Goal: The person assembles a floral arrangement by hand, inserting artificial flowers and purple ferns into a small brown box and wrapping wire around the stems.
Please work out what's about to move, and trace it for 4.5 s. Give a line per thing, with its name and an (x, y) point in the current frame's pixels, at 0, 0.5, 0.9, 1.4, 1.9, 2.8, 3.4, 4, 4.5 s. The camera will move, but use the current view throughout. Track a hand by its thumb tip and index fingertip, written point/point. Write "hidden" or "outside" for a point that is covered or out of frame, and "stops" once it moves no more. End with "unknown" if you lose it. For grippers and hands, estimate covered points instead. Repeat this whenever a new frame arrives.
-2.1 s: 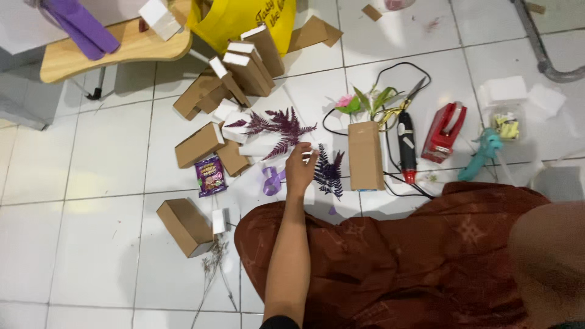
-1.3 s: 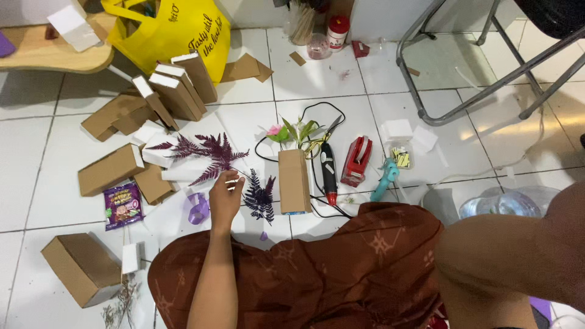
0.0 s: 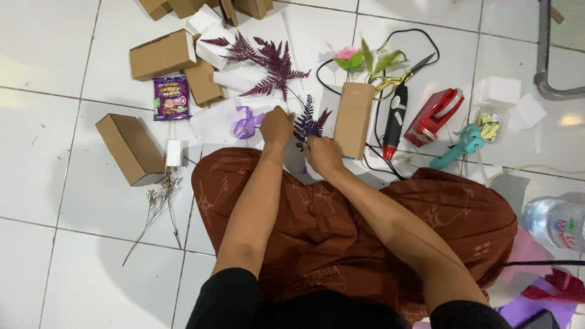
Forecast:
navy fern sprig: (306, 125) (310, 130) (309, 140) (308, 140) (298, 122) (290, 90) (268, 83) (301, 86) (273, 93)
small navy fern frond: hidden hidden hidden hidden hidden (327, 87) (331, 91) (323, 96) (347, 85)
left hand: (293, 116)/(284, 119) (307, 121)/(296, 114) (304, 115)/(304, 116) (307, 124)/(307, 117) (289, 104)/(284, 97) (306, 102)/(299, 100) (287, 94)/(286, 96) (313, 106)/(312, 103) (284, 93)/(282, 92)
right hand: (308, 148)/(310, 151) (327, 131)/(326, 131) (327, 130)/(326, 130) (332, 126)/(328, 127) (318, 138)/(319, 133) (325, 113)/(328, 111) (327, 115)/(327, 114) (319, 113)/(324, 115) (337, 101)/(337, 104)

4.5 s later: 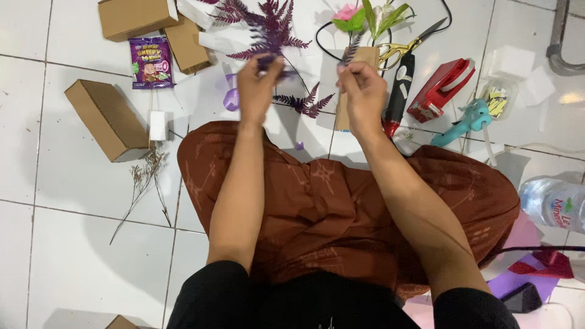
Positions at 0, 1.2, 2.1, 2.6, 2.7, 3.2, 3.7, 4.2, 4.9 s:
small brown cardboard box with pink flowers: (356, 78) (355, 68) (344, 81) (347, 76) (344, 89) stops
navy fern sprig: (269, 57) (250, 70) (244, 64) stops
small navy fern frond: (351, 50) (305, 109) stops
left hand: (282, 58)/(279, 57) (287, 111)/(284, 107) (322, 106)/(320, 98) (339, 73)/(343, 62) (352, 56)/(355, 45) (380, 0)/outside outside outside outside
right hand: (341, 68)/(342, 72) (346, 92)/(380, 50) (344, 89)/(363, 66) (366, 44)/(372, 30) (377, 20)/(383, 13) outside outside outside outside

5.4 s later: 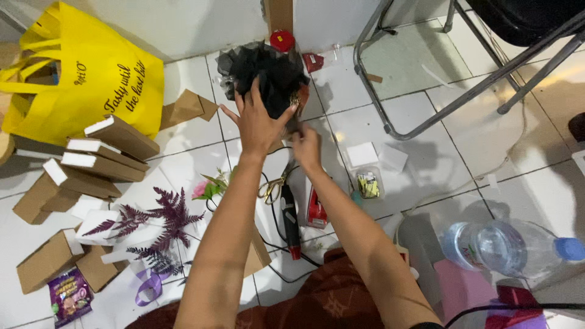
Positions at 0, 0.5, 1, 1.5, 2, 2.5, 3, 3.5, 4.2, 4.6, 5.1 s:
thin wooden skewer: hidden hidden (274, 131) (235, 301) (227, 287) (203, 274) (222, 259) (247, 258) (226, 268) (227, 269) (252, 246)
jar of skewers with black-wrapped rose bouquet: (267, 87) (266, 77) (272, 116) (272, 116) (272, 116) (272, 116) hidden hidden hidden hidden hidden
left hand: (294, 107)/(257, 78) (252, 98)/(249, 75) (244, 182)/(240, 172) (241, 287)/(238, 273) (188, 273)/(188, 264) (200, 275)/(200, 268) (177, 281)/(172, 273) (225, 274)/(221, 270) (226, 272)/(226, 269) (227, 283)/(233, 277) (196, 310)/(204, 315)
right hand: (296, 132)/(293, 128) (285, 107)/(278, 104) (279, 104)/(279, 103) (225, 267)/(222, 252) (227, 254)/(223, 251) (216, 277)/(212, 277) (236, 257)/(231, 258) (230, 270)/(228, 271) (228, 269)/(229, 269) (237, 265)/(239, 265) (247, 224)/(246, 222)

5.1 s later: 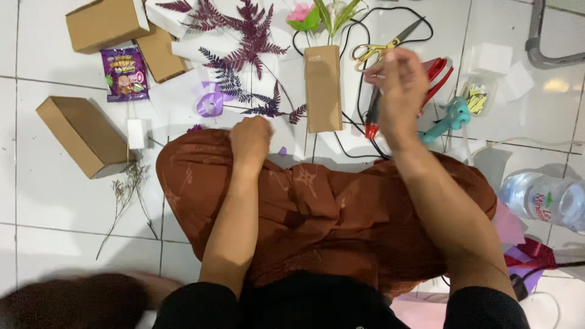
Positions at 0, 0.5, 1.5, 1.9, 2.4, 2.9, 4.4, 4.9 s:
small maroon fern frond: (297, 114) (298, 112) (304, 87) (309, 87) (295, 100) (298, 101) (290, 111) (284, 111)
thin wooden skewer: (376, 87) (382, 91) (321, 111) (325, 112) (316, 110) (318, 111) (343, 114) (337, 110)
left hand: (254, 140)/(264, 147) (277, 124)/(283, 121) (310, 114)/(296, 105) (317, 113)/(305, 94) (298, 100)/(298, 102) (301, 102)/(301, 100) (311, 112)/(301, 96) (306, 111)/(294, 94)
right hand: (388, 55)/(384, 54) (390, 53)/(382, 54) (323, 107)/(323, 91) (324, 104)/(323, 102) (318, 112)/(316, 106) (319, 113)/(316, 109) (412, 97)/(411, 102) (406, 120)/(412, 124)

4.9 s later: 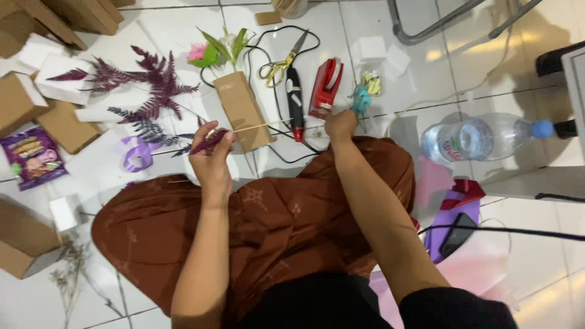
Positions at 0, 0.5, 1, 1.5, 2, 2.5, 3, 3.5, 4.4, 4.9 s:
small maroon fern frond: (209, 142) (223, 175) (239, 184) (241, 185) (234, 168) (239, 115) (231, 118) (224, 116) (223, 131) (215, 131)
thin wooden skewer: (259, 126) (248, 129) (263, 139) (261, 150) (263, 154) (268, 135) (254, 140) (248, 148) (247, 177) (246, 178)
left hand: (231, 135)/(215, 125) (240, 154)/(225, 155) (246, 170)/(246, 164) (238, 180)/(251, 168) (252, 157)/(244, 151) (254, 150)/(244, 128) (244, 137)/(243, 135) (239, 137)/(243, 137) (242, 153)/(240, 153) (236, 149)/(234, 154)
right hand: (329, 117)/(336, 118) (267, 131)/(263, 126) (260, 152)/(270, 136) (259, 157)/(266, 146) (260, 156)/(255, 152) (264, 132)/(259, 133) (249, 140)/(253, 135) (247, 146)/(253, 135) (239, 165)/(236, 171) (237, 168)/(237, 166)

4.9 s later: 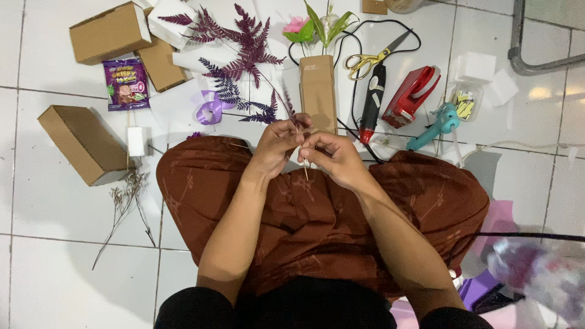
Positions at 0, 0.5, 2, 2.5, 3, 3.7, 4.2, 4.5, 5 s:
small brown cardboard box with pink flowers: (318, 94) (323, 94) (330, 110) (330, 108) (330, 104) (320, 96) (321, 85) (322, 79) (330, 73)
small maroon fern frond: (291, 110) (400, 47) (417, 32) (395, 31) (399, 33) outside hidden hidden hidden
thin wooden skewer: (304, 164) (383, 92) hidden hidden hidden hidden hidden hidden hidden
left hand: (304, 133)/(300, 137) (337, 94)/(306, 80) (344, 125)/(310, 91) (347, 122)/(311, 91) (345, 121)/(308, 90) (324, 102)/(301, 81) (252, 128)/(251, 124) (261, 95)/(252, 89) (248, 98)/(244, 97)
right hand: (300, 152)/(300, 150) (377, 98)/(373, 100) (383, 87)/(377, 82) (370, 94)/(367, 88) (369, 80)/(370, 74) (324, 106)/(340, 77) (332, 86)/(334, 72) (303, 111)/(308, 91) (321, 114)/(325, 88)

